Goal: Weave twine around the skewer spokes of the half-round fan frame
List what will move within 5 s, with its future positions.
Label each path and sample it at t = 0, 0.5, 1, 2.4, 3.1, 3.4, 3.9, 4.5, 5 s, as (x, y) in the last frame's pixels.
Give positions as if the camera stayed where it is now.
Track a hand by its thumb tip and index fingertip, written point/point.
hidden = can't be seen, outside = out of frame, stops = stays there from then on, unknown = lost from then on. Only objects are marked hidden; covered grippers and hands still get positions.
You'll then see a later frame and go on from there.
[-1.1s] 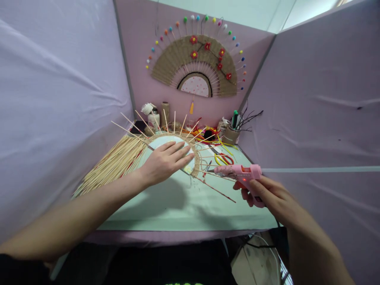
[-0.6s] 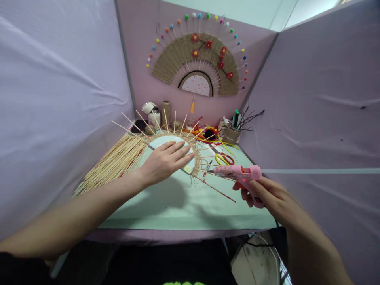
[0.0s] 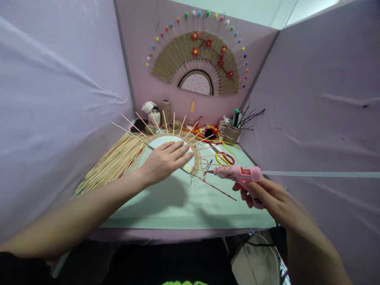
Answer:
half-round fan frame with skewer spokes: (175, 147) (176, 142) (192, 135) (186, 142) (189, 139) (190, 134) stops
pink hot glue gun: (245, 177) (265, 174) (256, 168) (238, 167) (233, 158) (232, 150) stops
left hand: (182, 160)/(193, 155) (178, 152)/(190, 146) (182, 142)/(197, 128) (181, 150)/(193, 134) (184, 147)/(190, 133) (186, 142)/(190, 129) stops
right hand: (245, 181)/(237, 190) (268, 178)/(251, 181) (270, 171)/(245, 164) (245, 169)/(227, 163) (242, 164)/(220, 161) (241, 155)/(219, 153) stops

